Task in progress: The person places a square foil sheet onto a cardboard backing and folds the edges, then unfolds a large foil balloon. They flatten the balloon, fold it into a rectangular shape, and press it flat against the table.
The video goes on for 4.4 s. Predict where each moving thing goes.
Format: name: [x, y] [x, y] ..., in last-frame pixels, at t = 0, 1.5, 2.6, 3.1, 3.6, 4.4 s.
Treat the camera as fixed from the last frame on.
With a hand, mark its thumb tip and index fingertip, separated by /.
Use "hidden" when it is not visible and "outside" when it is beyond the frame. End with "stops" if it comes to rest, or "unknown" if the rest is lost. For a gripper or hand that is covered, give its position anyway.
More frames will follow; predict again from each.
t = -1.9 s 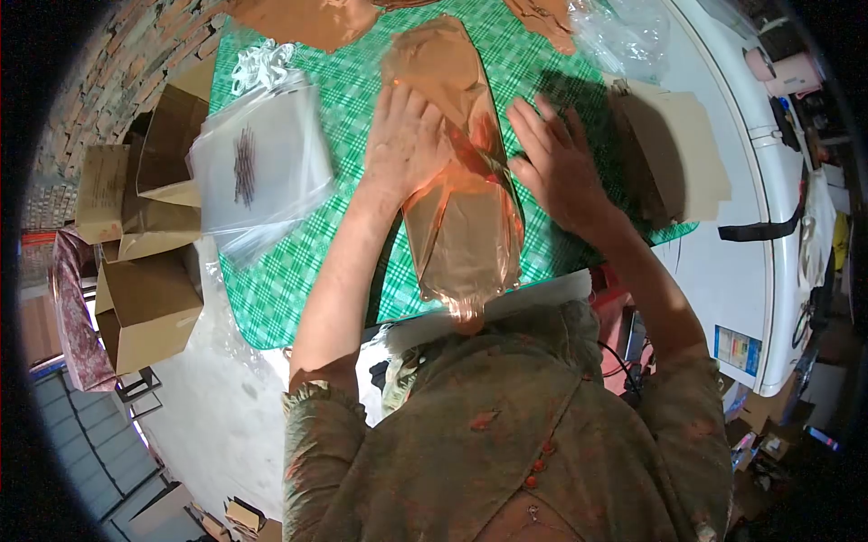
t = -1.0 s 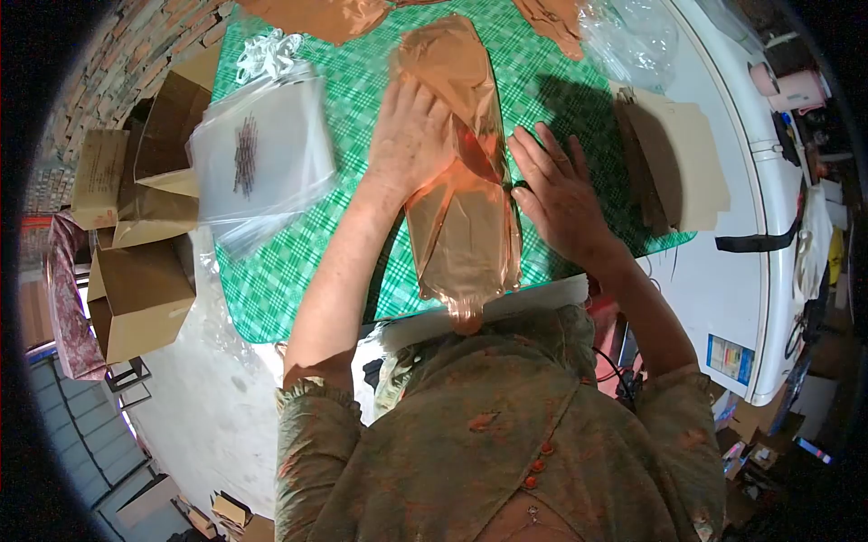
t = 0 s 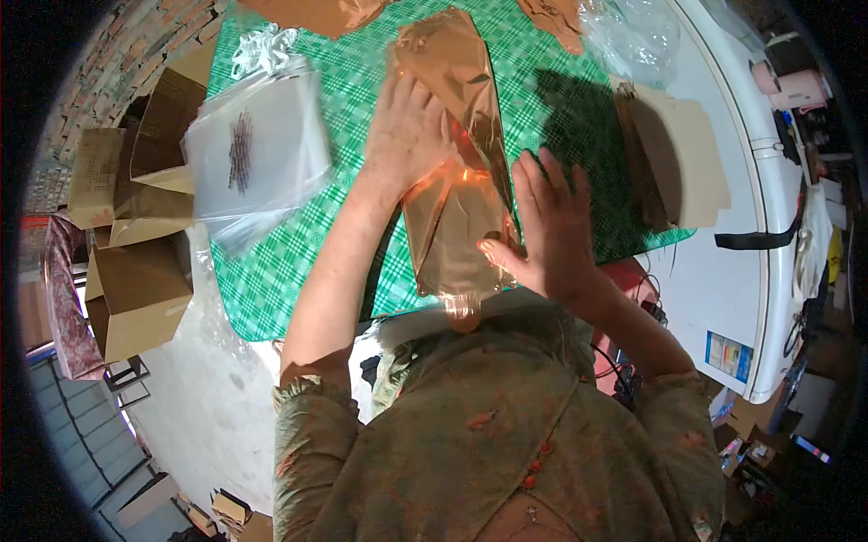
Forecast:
left hand: [460, 136]/[441, 83] [460, 130]/[455, 76] [456, 121]/[449, 74] [440, 128]/[440, 89] [449, 140]/[435, 83] [442, 121]/[437, 61]
right hand: [494, 243]/[517, 169] [505, 208]/[495, 182] [484, 122]/[473, 104] [472, 83]/[457, 64] [457, 75]/[440, 53] [442, 80]/[439, 48]

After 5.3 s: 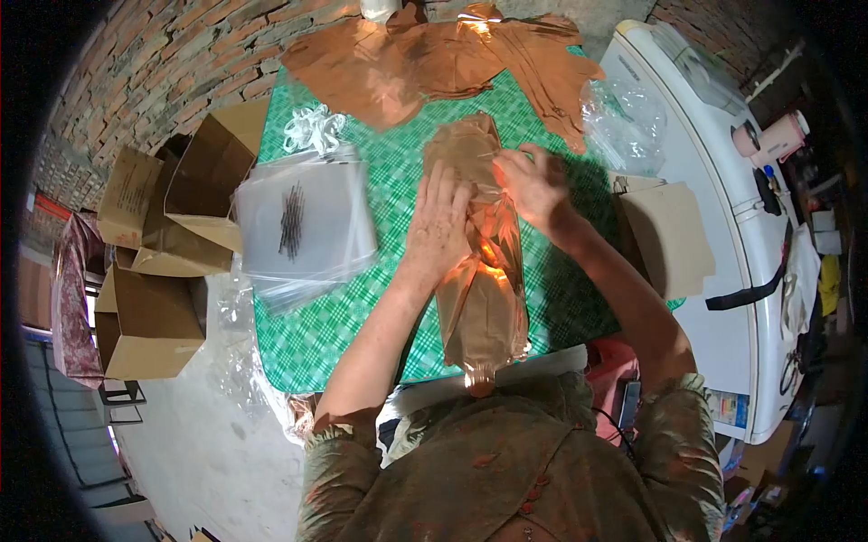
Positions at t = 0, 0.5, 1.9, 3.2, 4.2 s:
right hand: [510, 184]/[499, 159] [506, 183]/[495, 160] [521, 198]/[507, 181] [524, 245]/[521, 238] [462, 216]/[463, 170]

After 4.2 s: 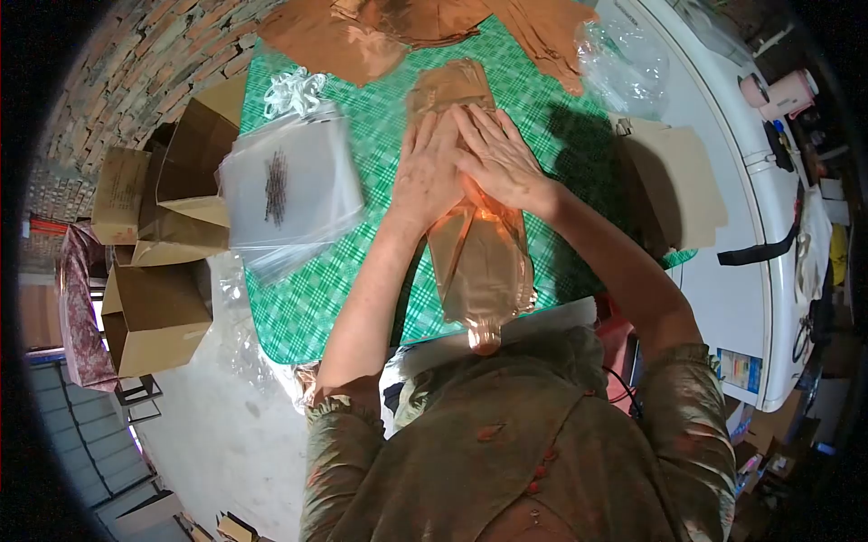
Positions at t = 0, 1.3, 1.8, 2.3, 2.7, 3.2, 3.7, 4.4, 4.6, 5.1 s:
left hand: [465, 162]/[459, 109] [459, 160]/[451, 125] [458, 162]/[457, 121] [463, 164]/[466, 133] [459, 196]/[488, 157] [465, 211]/[475, 185] [467, 190]/[467, 172] [450, 142]/[445, 112] [454, 135]/[443, 97] [456, 140]/[442, 101]
right hand: [453, 163]/[451, 116] [460, 115]/[443, 102] [452, 122]/[429, 108] [454, 128]/[429, 114] [454, 128]/[424, 112] [454, 123]/[425, 111] [452, 123]/[423, 111] [454, 117]/[428, 91] [448, 119]/[425, 88] [459, 116]/[440, 85]

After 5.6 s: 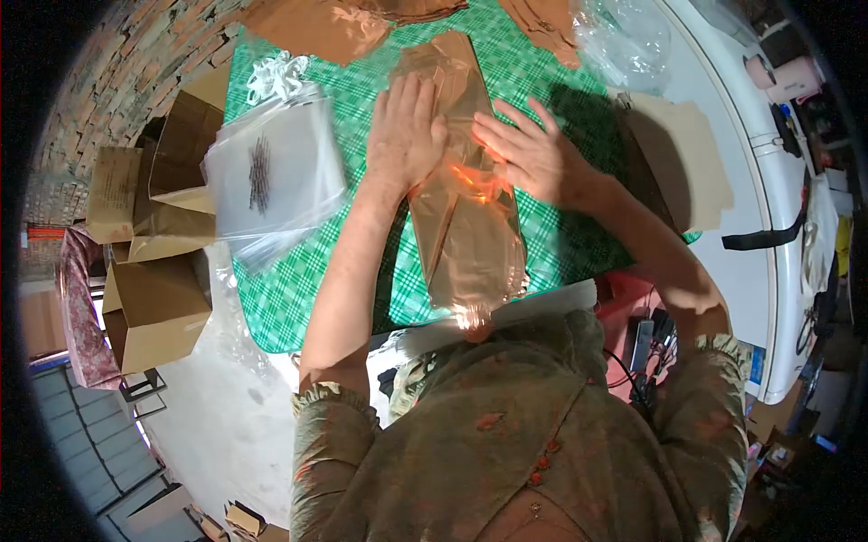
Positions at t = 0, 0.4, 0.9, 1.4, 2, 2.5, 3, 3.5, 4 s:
copper foil balloon: [461, 176] [459, 174] [457, 173] [459, 172] [458, 172] [458, 175] [463, 208] [460, 211] [458, 214]
left hand: [442, 116]/[428, 77] [439, 117]/[426, 77] [439, 119]/[427, 79] [448, 113]/[429, 68] [472, 139]/[446, 89] [475, 140]/[448, 91] [477, 180]/[454, 124] stops
right hand: [499, 174]/[481, 129] [533, 330]/[505, 279] [458, 126]/[450, 87] [461, 91]/[458, 54] [460, 91]/[457, 53] [495, 142]/[495, 92] [548, 325]/[539, 263] [546, 305]/[531, 285] [512, 261]/[484, 238]

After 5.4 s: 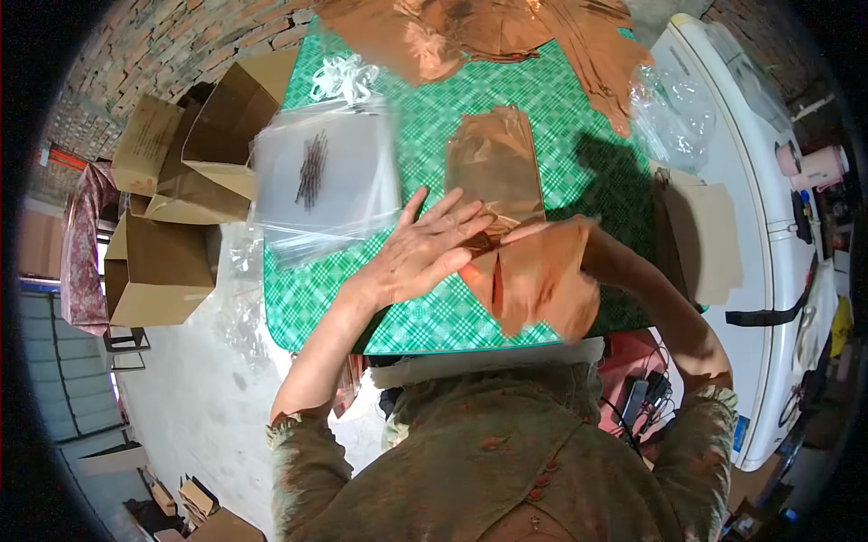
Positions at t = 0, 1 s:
copper foil balloon: [505, 230] [496, 173]
left hand: [471, 256]/[483, 216] [465, 238]/[456, 227]
right hand: [533, 264]/[512, 240] [514, 174]/[505, 193]

